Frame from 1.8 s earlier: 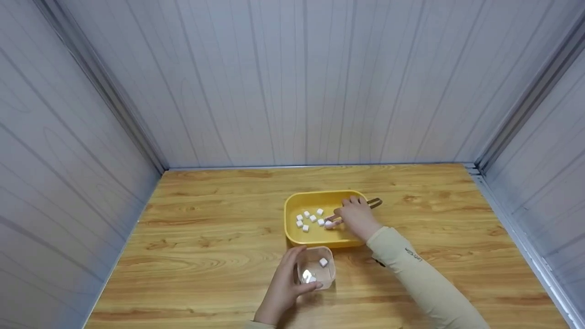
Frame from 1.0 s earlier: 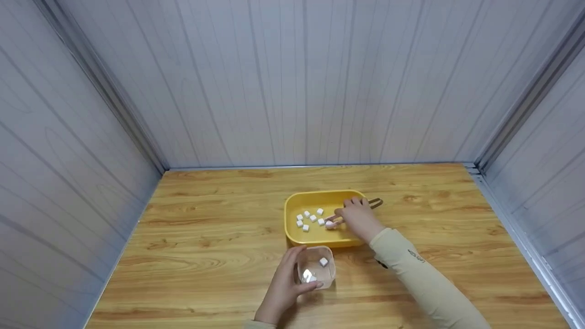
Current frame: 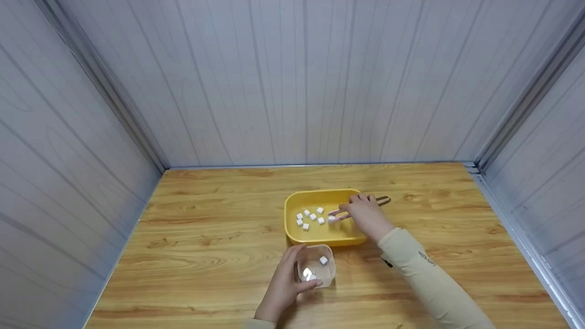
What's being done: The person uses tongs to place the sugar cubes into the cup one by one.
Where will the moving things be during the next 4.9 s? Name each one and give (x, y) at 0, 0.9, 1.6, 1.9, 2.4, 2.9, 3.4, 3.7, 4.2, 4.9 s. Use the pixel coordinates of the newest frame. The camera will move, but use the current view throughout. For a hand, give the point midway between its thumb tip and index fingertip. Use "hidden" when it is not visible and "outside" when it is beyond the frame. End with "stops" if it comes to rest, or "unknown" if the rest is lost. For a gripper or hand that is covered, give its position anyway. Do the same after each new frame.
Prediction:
pink-tipped metal tongs: (357, 208) (361, 206) (356, 217) (353, 223) (347, 235) (343, 244) stops
white sugar cube: (332, 218) (333, 216) (326, 228) (322, 236) (318, 249) (317, 260) (315, 263) (315, 264) (325, 269) (325, 269)
right hand: (344, 211) (348, 210) (341, 222) (339, 228) (332, 241) (329, 250) (328, 253) (328, 252) (326, 252) (331, 250)

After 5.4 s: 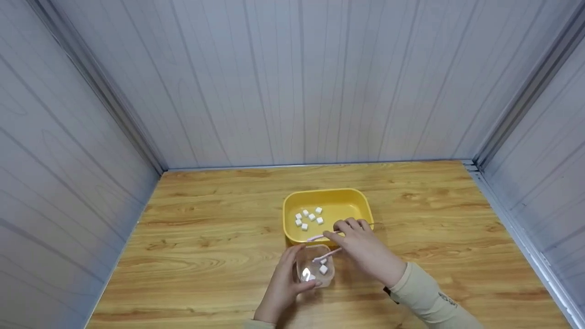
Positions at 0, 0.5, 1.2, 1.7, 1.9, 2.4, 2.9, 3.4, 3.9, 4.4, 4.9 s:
pink-tipped metal tongs: (342, 238) (345, 225) (348, 216) (350, 210) (350, 209) (350, 209) (349, 212) (347, 213) stops
right hand: (330, 240) (332, 227) (333, 217) (335, 212) (335, 210) (337, 212) (336, 214) (333, 214) (333, 217) (330, 222) (331, 223)

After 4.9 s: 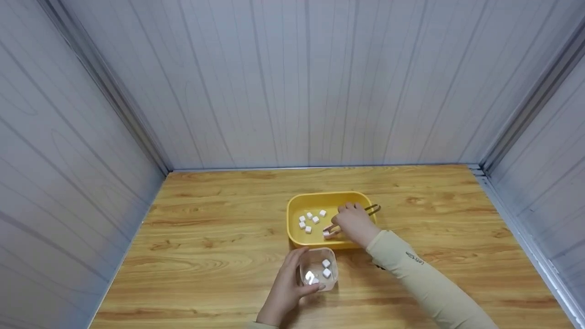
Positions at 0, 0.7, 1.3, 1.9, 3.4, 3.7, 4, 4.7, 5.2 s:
pink-tipped metal tongs: (351, 220) (351, 220) (351, 220) (354, 216) (346, 242) (345, 250) stops
white sugar cube: (326, 234) (326, 233) (325, 233) (327, 228) (320, 259) (318, 266) (319, 268) (319, 268) (312, 268)
right hand: (334, 227) (334, 226) (335, 225) (341, 220) (334, 250) (331, 256) stops

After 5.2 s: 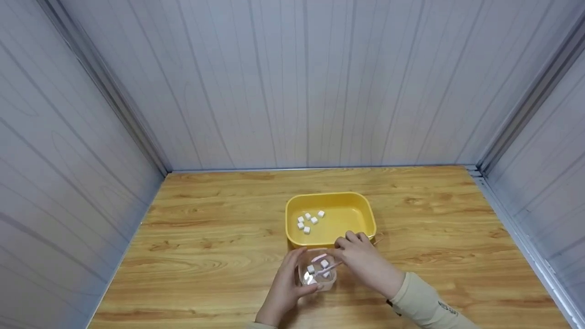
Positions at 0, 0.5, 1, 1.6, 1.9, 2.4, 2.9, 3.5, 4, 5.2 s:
pink-tipped metal tongs: (344, 252) (344, 250) (346, 247) (351, 240) (350, 234) (350, 227) (351, 220) (353, 215) (354, 211) (351, 206)
right hand: (330, 256) (333, 254) (334, 249) (335, 241) (335, 236) (334, 229) (335, 221) (337, 216) (339, 212) (337, 207)

